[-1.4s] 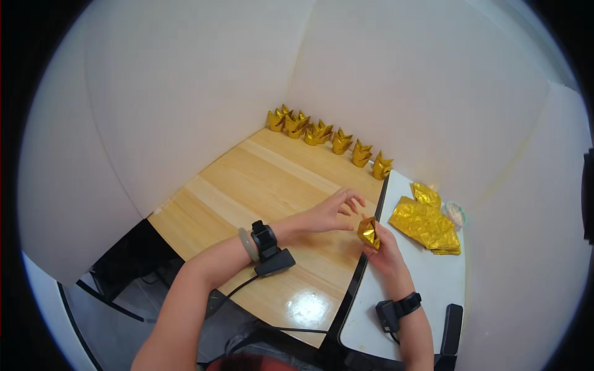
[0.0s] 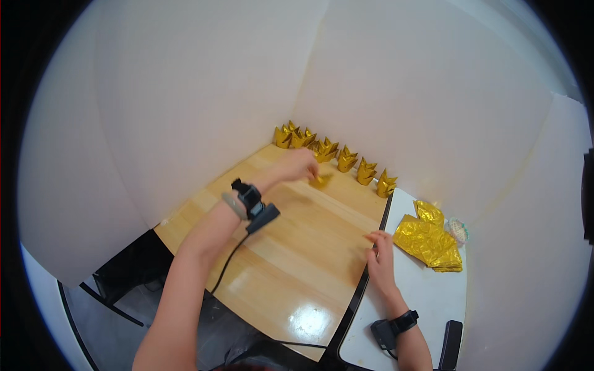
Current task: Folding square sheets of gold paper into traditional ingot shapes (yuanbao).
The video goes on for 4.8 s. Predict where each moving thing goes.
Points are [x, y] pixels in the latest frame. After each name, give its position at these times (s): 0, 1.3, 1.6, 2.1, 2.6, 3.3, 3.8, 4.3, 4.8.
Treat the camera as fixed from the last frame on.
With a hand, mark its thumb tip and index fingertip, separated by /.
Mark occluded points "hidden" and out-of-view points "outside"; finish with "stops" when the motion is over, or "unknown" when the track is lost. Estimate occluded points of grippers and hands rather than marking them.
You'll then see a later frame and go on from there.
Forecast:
folded gold paper ingot: [320, 180] [324, 161] stops
left hand: [315, 182]/[317, 179] [314, 145]/[317, 143] [315, 144]/[316, 144] [312, 148]/[315, 149] [313, 146]/[316, 145] [318, 161]/[319, 157] [318, 144]/[320, 141] [319, 144]/[322, 145] [314, 150]/[323, 149]
right hand: [372, 253]/[370, 237] [355, 266]/[349, 258] stops

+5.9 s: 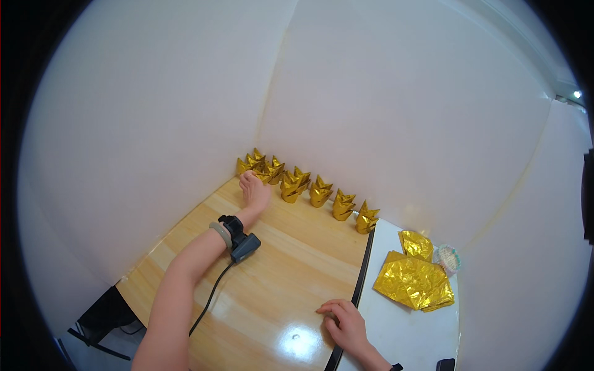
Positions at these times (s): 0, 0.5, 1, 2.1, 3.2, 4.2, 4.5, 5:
gold paper sheet with tan back: [407, 280] [407, 280] [407, 281] [301, 317] [318, 298] [313, 309] [308, 313] [314, 308]
left hand: [268, 185]/[257, 171] [259, 189]/[256, 178] [269, 226]/[264, 217] [290, 308]/[309, 289] [289, 297]/[289, 285] [297, 312]/[306, 307] [299, 318]/[302, 311] [305, 305]/[307, 296]
right hand: [328, 318]/[323, 312] [337, 316]/[334, 305] [384, 291]/[397, 283] [311, 327]/[328, 294] [344, 309]/[361, 285] [336, 324]/[337, 309] [337, 323]/[333, 312] [329, 317]/[334, 296]

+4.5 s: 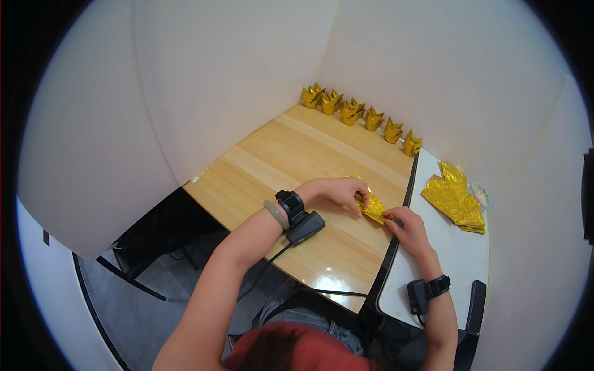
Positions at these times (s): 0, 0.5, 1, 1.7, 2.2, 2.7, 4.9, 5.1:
gold paper sheet with tan back: [370, 204] [374, 202] [375, 191] [367, 211] [367, 215] [369, 218] [371, 214] [373, 215]
left hand: [359, 216]/[361, 211] [362, 208]/[365, 200] [360, 202]/[361, 200] [351, 211]/[363, 206] [353, 213]/[363, 201] [354, 219]/[364, 204] [358, 219]/[361, 211] [360, 220]/[363, 212]
right hand: [390, 223]/[388, 211] [384, 217]/[389, 197] [382, 221]/[383, 197] [390, 225]/[391, 215] [381, 223]/[389, 212] [383, 225]/[387, 211] [377, 226]/[377, 216] [377, 227]/[376, 216]

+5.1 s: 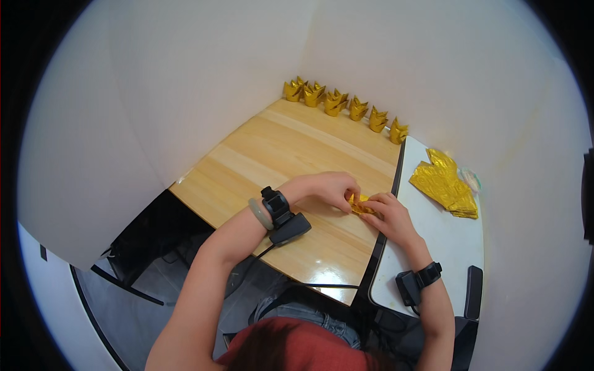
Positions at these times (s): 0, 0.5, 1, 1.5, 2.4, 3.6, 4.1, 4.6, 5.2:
gold paper sheet with tan back: [360, 204] [358, 197] [359, 198] [359, 199] [361, 194] [367, 186] [368, 181] [369, 183] [366, 186]
left hand: [348, 211]/[351, 202] [352, 201]/[350, 195] [353, 192]/[350, 187] [350, 193]/[350, 189] [353, 191]/[352, 187] [354, 182]/[354, 177] [353, 174]/[352, 175] [354, 170]/[360, 167] [352, 188]/[355, 171]
right hand: [365, 216]/[364, 205] [371, 205]/[370, 204] [374, 204]/[375, 197] [376, 204]/[377, 196] [375, 197]/[376, 195] [383, 185]/[380, 185] [390, 186]/[387, 175] [390, 199]/[384, 184] [387, 196]/[383, 183]

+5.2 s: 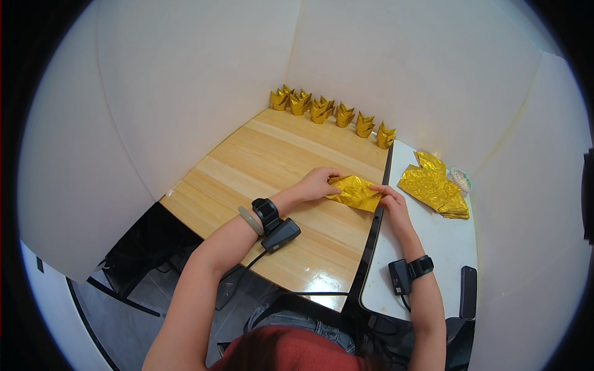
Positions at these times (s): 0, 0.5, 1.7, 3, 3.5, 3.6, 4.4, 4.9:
gold paper sheet with tan back: [355, 193] [354, 194] [351, 199] [348, 204] [349, 202] [349, 197] [348, 196] [353, 192]
left hand: [341, 195]/[344, 178] [341, 190]/[344, 183] [339, 181]/[343, 178] [334, 203]/[341, 193] [333, 198]/[337, 169] [334, 190]/[337, 162] [333, 207]/[344, 190] [336, 190]/[337, 189]
right hand: [377, 202]/[372, 189] [372, 199]/[375, 182] [376, 194]/[373, 194] [361, 214]/[362, 197] [359, 215]/[364, 198] [362, 211]/[364, 195] [361, 211]/[360, 195] [369, 200]/[370, 198]

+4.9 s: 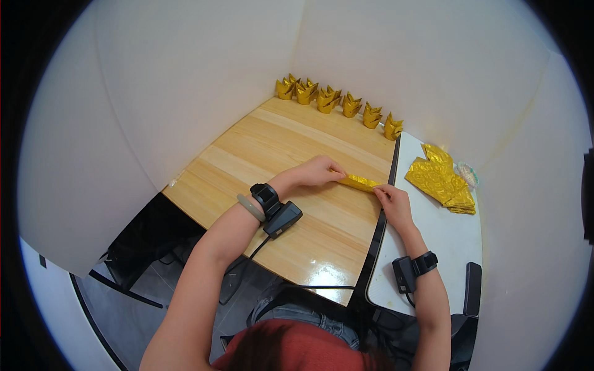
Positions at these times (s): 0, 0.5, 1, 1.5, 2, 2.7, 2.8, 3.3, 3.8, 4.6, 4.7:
gold paper sheet with tan back: [359, 184] [358, 182] [358, 185] [358, 186] [360, 179] [364, 177] [359, 185] [360, 187] [358, 185] [351, 206] [356, 206]
left hand: [342, 181]/[343, 179] [340, 160]/[340, 164] [344, 174]/[352, 157] [344, 177]/[347, 171] [349, 175]/[351, 166] [348, 175]/[352, 170] [348, 175]/[354, 170] [336, 170]/[343, 172] [335, 174]/[341, 169] [344, 182]/[350, 171] [350, 184]/[355, 173]
right hand: [376, 191]/[376, 190] [383, 185]/[379, 187] [388, 182]/[385, 182] [392, 175]/[388, 172] [383, 182]/[378, 185] [390, 184]/[382, 180] [390, 186]/[382, 181] [380, 193]/[380, 187] [380, 193]/[381, 184] [373, 194]/[371, 188] [371, 196]/[369, 192]

